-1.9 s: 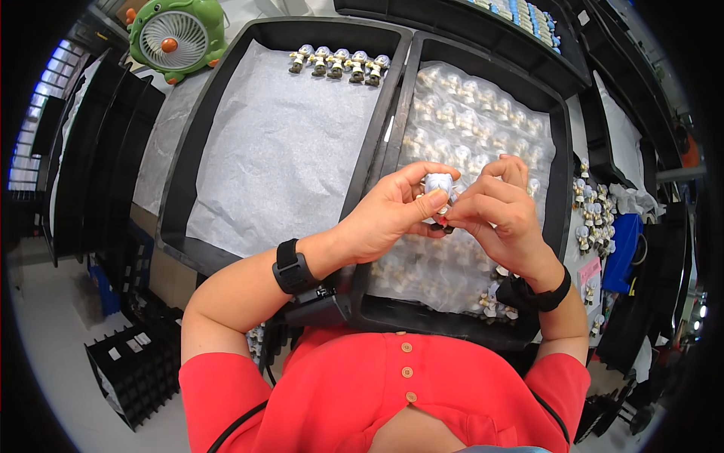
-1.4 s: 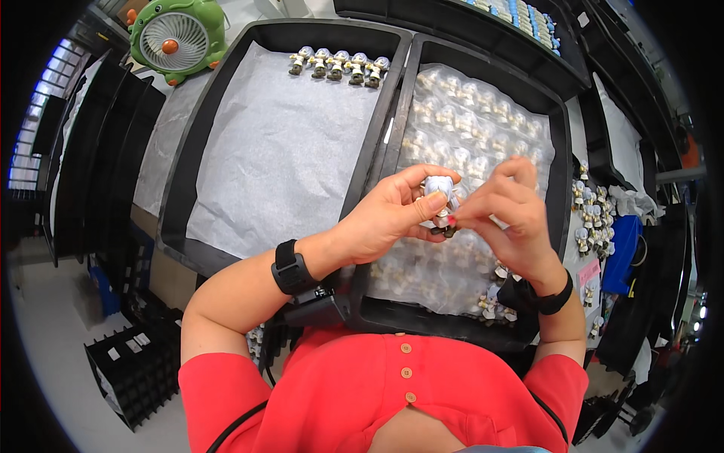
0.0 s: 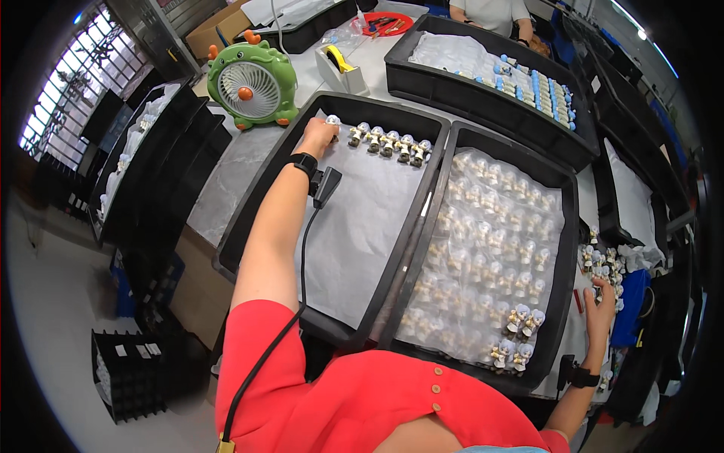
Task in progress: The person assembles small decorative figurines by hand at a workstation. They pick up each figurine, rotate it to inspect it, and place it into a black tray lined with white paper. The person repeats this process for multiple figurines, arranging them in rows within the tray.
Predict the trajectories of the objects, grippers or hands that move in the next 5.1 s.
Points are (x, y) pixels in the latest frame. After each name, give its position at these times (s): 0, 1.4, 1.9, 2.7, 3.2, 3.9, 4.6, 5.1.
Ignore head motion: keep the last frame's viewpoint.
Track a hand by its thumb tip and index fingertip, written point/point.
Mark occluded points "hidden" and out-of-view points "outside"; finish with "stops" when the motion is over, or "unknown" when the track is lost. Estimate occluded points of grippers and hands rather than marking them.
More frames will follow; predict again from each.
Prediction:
white-haired figurine: (516, 319) (510, 288) (472, 254) (468, 251) (466, 248) (466, 249) (457, 251) (327, 120)
left hand: (337, 131)/(335, 130) (470, 276)/(482, 257) (463, 245)/(468, 229) (455, 240)/(459, 231) (448, 238)/(457, 230) (465, 261)/(468, 231) (450, 239)/(458, 227) (325, 118)/(318, 112)
right hand: (590, 292)/(597, 283) (510, 306)/(507, 258) (477, 273)/(491, 215) (471, 270)/(491, 209) (460, 275)/(478, 223) (469, 262)/(479, 250) (476, 248)/(471, 260) (493, 261)/(490, 261)

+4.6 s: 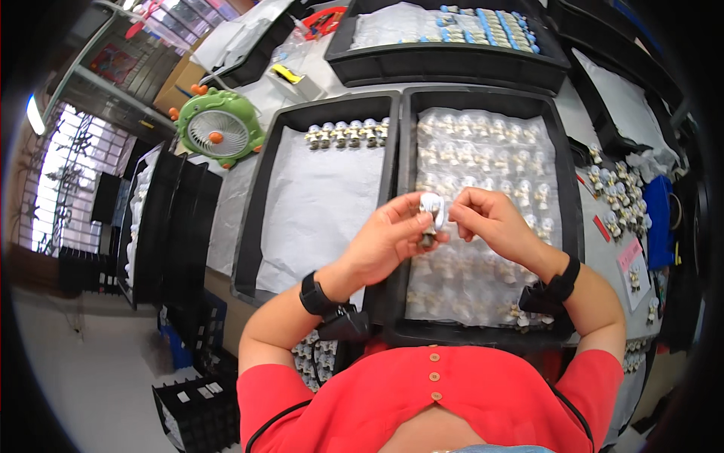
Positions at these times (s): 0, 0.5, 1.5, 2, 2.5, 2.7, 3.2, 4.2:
white-haired figurine: (430, 217) (295, 133) (299, 140) stops
white-haired figurine: hidden hidden (547, 272) (508, 256) (437, 233) (434, 223) (434, 217) (432, 215)
left hand: (421, 207)/(432, 192) (296, 131)/(288, 128) (301, 128)/(293, 117) (447, 253)/(461, 208) (435, 231)/(427, 186) (419, 218)/(422, 185) (416, 215)/(422, 195) (430, 225)/(434, 187)
right hand: (453, 207)/(454, 221) (475, 216)/(474, 216) (545, 282)/(547, 242) (516, 273)/(506, 221) (448, 255)/(430, 185) (445, 251)/(440, 170) (445, 248)/(448, 166) (442, 246)/(446, 170)

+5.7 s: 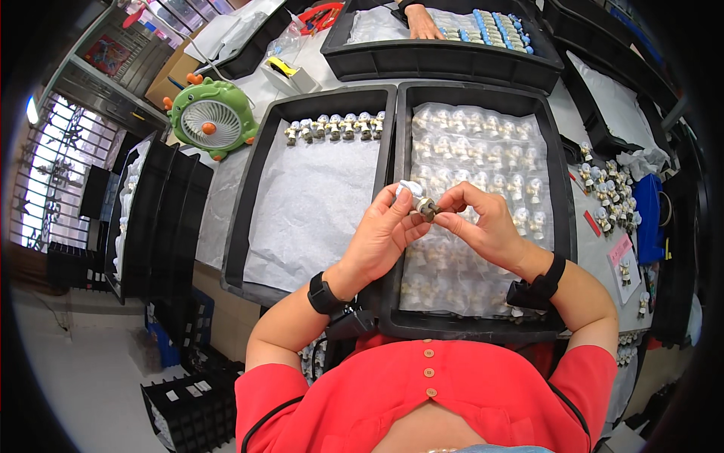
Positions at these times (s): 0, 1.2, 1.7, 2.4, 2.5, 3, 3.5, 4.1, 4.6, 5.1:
white-haired figurine: (419, 200) (408, 200) (406, 202) (287, 150) (287, 150) (284, 170) (284, 174) (277, 179) stops
white-haired figurine: (513, 305) (513, 305) (513, 305) (513, 305) (513, 305) (513, 305) (513, 305) (513, 305) (514, 301) (424, 215)
left hand: (402, 192)/(413, 190) (400, 201)/(404, 171) (405, 201)/(410, 176) (288, 155)/(284, 143) (289, 156)/(285, 144) (281, 172)/(279, 159) (281, 182)/(278, 168) (392, 210)/(399, 176) (467, 283)/(485, 248) (434, 211)/(440, 177)
right hand: (440, 219)/(443, 205) (436, 228)/(423, 207) (438, 229)/(429, 216) (440, 226)/(433, 216) (440, 227)/(433, 217) (440, 228)/(432, 218) (440, 225)/(432, 216) (469, 281)/(467, 269) (521, 306)/(513, 280) (440, 218)/(433, 174)

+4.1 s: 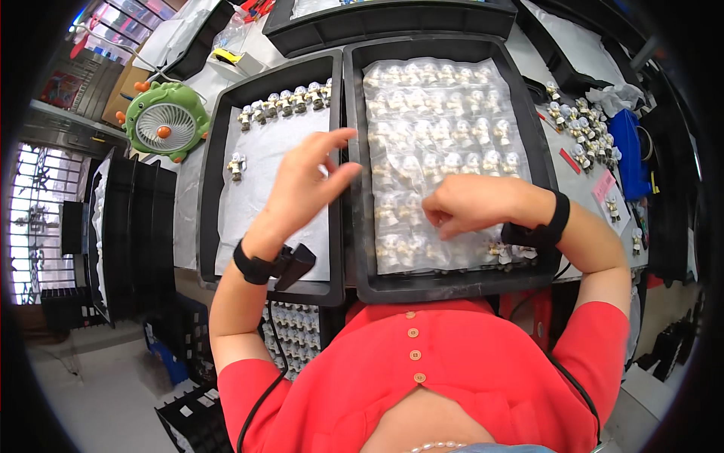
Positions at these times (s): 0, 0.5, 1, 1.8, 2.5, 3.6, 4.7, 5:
white-haired figurine: (500, 251) (499, 247) (383, 159) (377, 149) (381, 144) (379, 155) (379, 151) (382, 156)
left hand: (352, 171)/(354, 135) (442, 231)/(455, 193) (392, 160)/(396, 127) (376, 154)/(374, 125) (368, 146)/(370, 125) (371, 146)/(393, 128) (360, 138)/(392, 120) (377, 162)/(392, 127)
right hand: (447, 234)/(444, 221) (508, 253)/(495, 228) (400, 167)/(385, 121) (395, 184)/(378, 124) (395, 179)/(381, 117) (391, 188)/(374, 123) (391, 189)/(380, 120) (391, 185)/(379, 115)

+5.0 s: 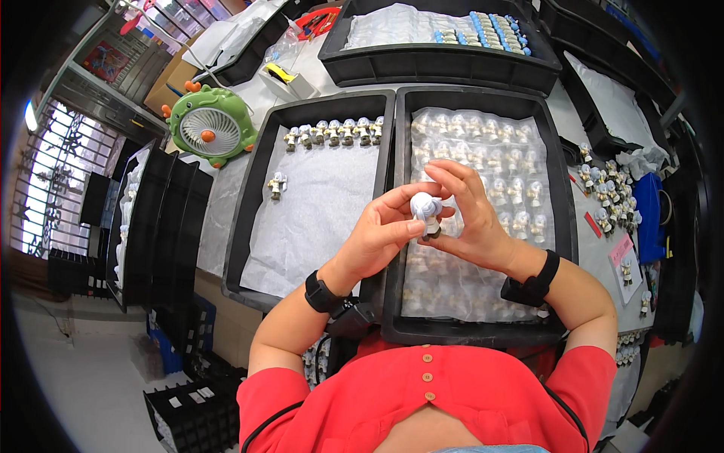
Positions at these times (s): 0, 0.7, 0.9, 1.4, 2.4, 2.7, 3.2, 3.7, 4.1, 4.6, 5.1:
white-haired figurine: (427, 213) (420, 198) (373, 168) (361, 166) (378, 183) (379, 179) (379, 179) (370, 184) stops
white-haired figurine: (540, 310) (540, 310) (540, 310) (540, 310) (540, 310) (540, 310) (540, 310) (540, 310) (543, 309) (460, 259) (443, 220)
left hand: (421, 218)/(438, 184) (417, 196)/(423, 167) (374, 168)/(370, 146) (371, 159)/(364, 158) (384, 182)/(377, 170) (386, 175)/(378, 166) (388, 177)/(378, 162) (370, 168)/(359, 151) (445, 210)/(452, 186) (464, 234)/(480, 226) (439, 206)/(462, 195)
right hand: (428, 236)/(429, 172) (432, 227)/(431, 179) (437, 211)/(436, 173) (447, 198)/(442, 170) (449, 195)/(444, 181) (451, 194)/(446, 183) (454, 194)/(450, 185) (498, 244)/(494, 222) (540, 311)/(535, 282) (478, 251)/(478, 219) (446, 219)/(446, 167)

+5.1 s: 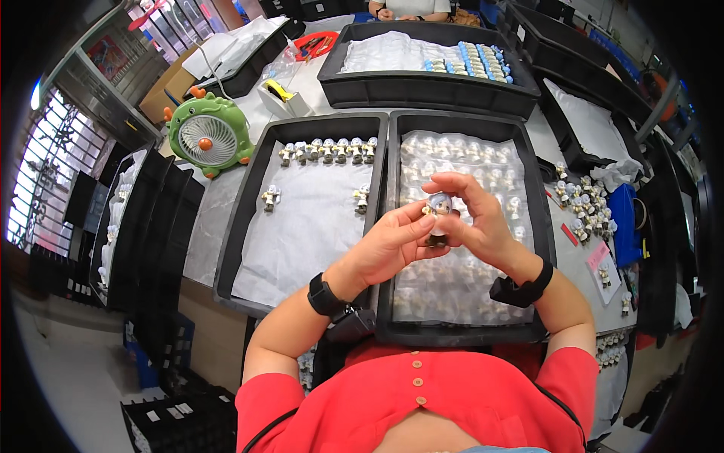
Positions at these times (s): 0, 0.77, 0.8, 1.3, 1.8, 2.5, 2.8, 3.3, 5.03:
white-haired figurine: (438, 219) (426, 204) (425, 204) (428, 204) (425, 205) (426, 203) (425, 203) (422, 203) (362, 167)
left hand: (430, 213)/(450, 205) (400, 190)/(434, 192) (400, 190)/(434, 192) (407, 198)/(421, 186) (412, 202)/(425, 194) (401, 190)/(431, 190) (401, 192)/(428, 190) (407, 195)/(434, 187) (374, 163)/(363, 168)
right hand: (436, 224)/(436, 178) (429, 237)/(425, 180) (429, 237)/(425, 180) (429, 235)/(428, 180) (426, 233)/(426, 187) (424, 239)/(430, 174) (425, 239)/(431, 175) (430, 236)/(430, 176) (440, 201)/(437, 169)

